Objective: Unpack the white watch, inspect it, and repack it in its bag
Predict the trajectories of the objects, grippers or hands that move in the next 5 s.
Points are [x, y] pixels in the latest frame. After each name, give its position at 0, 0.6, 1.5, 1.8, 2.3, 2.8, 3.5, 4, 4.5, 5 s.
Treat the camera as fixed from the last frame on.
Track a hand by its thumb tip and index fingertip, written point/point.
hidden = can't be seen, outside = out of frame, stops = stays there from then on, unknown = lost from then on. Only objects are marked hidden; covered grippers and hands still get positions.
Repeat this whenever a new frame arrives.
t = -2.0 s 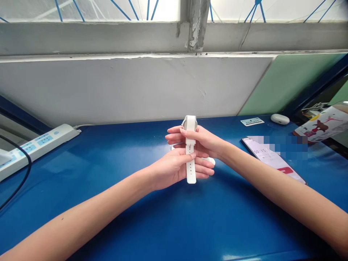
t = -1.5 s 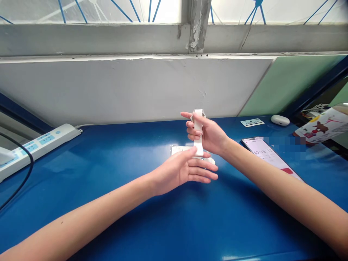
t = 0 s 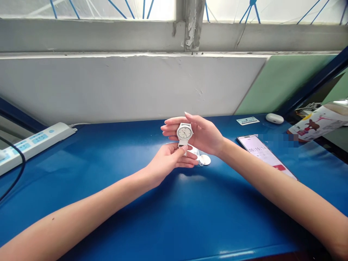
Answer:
white wristwatch: [184, 134] [186, 130] [199, 150] [205, 149] [200, 150] hidden hidden hidden hidden hidden
clear plastic bag with white card and round tag: [194, 154] [194, 154] [186, 155] stops
left hand: [192, 144]/[195, 151] [192, 141]/[193, 148] [190, 164]/[191, 141] [187, 162]/[187, 138] [188, 162]/[188, 147] [188, 163]/[189, 148] stops
right hand: [184, 112]/[170, 124] [182, 113]/[170, 120] [210, 147]/[205, 144] [216, 144]/[211, 144] [206, 149]/[203, 148] [209, 159]/[196, 155] [209, 160]/[195, 154] [212, 156]/[200, 149] [206, 167]/[194, 145] [212, 150]/[204, 142]

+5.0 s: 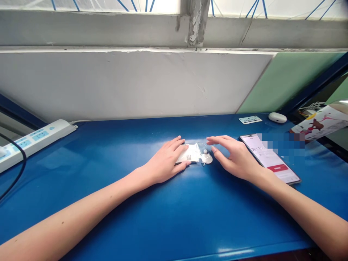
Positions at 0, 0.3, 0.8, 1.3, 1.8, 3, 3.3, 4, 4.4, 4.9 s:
right hand: [214, 149]/[205, 141] [213, 148]/[207, 145] [207, 156]/[200, 148] [204, 162]/[196, 151] [202, 164]/[195, 150] [199, 169]/[191, 152] [198, 169]/[189, 152] [195, 167]/[189, 156] [199, 158]/[192, 153] [205, 154]/[195, 147]

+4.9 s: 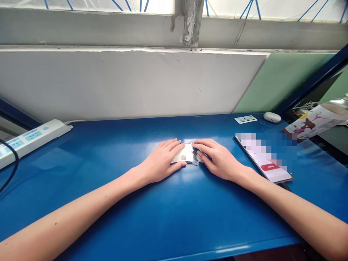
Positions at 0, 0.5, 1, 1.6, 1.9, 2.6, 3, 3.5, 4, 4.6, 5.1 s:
white wristwatch: hidden hidden hidden [199, 143] [201, 152] [195, 156] [195, 156] [195, 157] [193, 156] stops
clear plastic bag with white card and round tag: [185, 154] [187, 154] [189, 156] [197, 146] [199, 156] [195, 160] [194, 161] [194, 160] [192, 158] stops
left hand: [185, 164]/[186, 147] [187, 164]/[190, 147] [185, 162]/[190, 150] [182, 158]/[187, 145] [183, 162]/[184, 139] [182, 159]/[186, 142] [180, 155]/[182, 151] [176, 151]/[178, 151] [186, 172]/[185, 141] stops
right hand: [200, 153]/[191, 147] [202, 153]/[191, 144] [199, 153]/[192, 147] [214, 136]/[212, 140] [207, 136]/[204, 140] [204, 145]/[200, 142] [197, 169]/[189, 147] [196, 173]/[189, 144] [198, 177]/[193, 140] [199, 173]/[195, 139] unknown

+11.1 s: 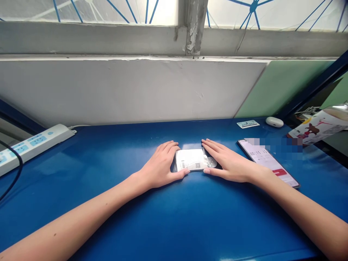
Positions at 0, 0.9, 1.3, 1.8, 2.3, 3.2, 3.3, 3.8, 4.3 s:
right hand: [206, 172]/[200, 144] [201, 165]/[198, 149] [206, 158]/[197, 146] [209, 158]/[195, 146] [210, 155]/[197, 151] [207, 157]/[197, 150] [205, 159]/[197, 151] [205, 165]/[196, 158] [203, 165]/[197, 162]

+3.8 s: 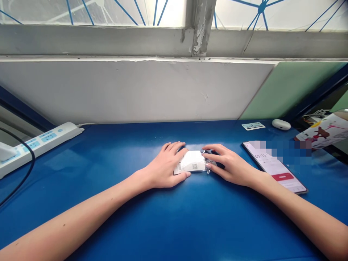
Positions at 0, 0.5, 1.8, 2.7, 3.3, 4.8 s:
white wristwatch: hidden hidden [205, 157] [209, 149] [202, 148] [189, 128]
left hand: [189, 174]/[190, 155] [190, 175]/[193, 155] [189, 169]/[190, 149] [189, 169]/[189, 149] [193, 159]/[195, 135] [198, 143]/[204, 152]
right hand: [209, 166]/[200, 158] [207, 166]/[201, 162] [207, 164]/[200, 154] [216, 153]/[209, 147] [214, 153]/[206, 144] [191, 116]/[174, 126]

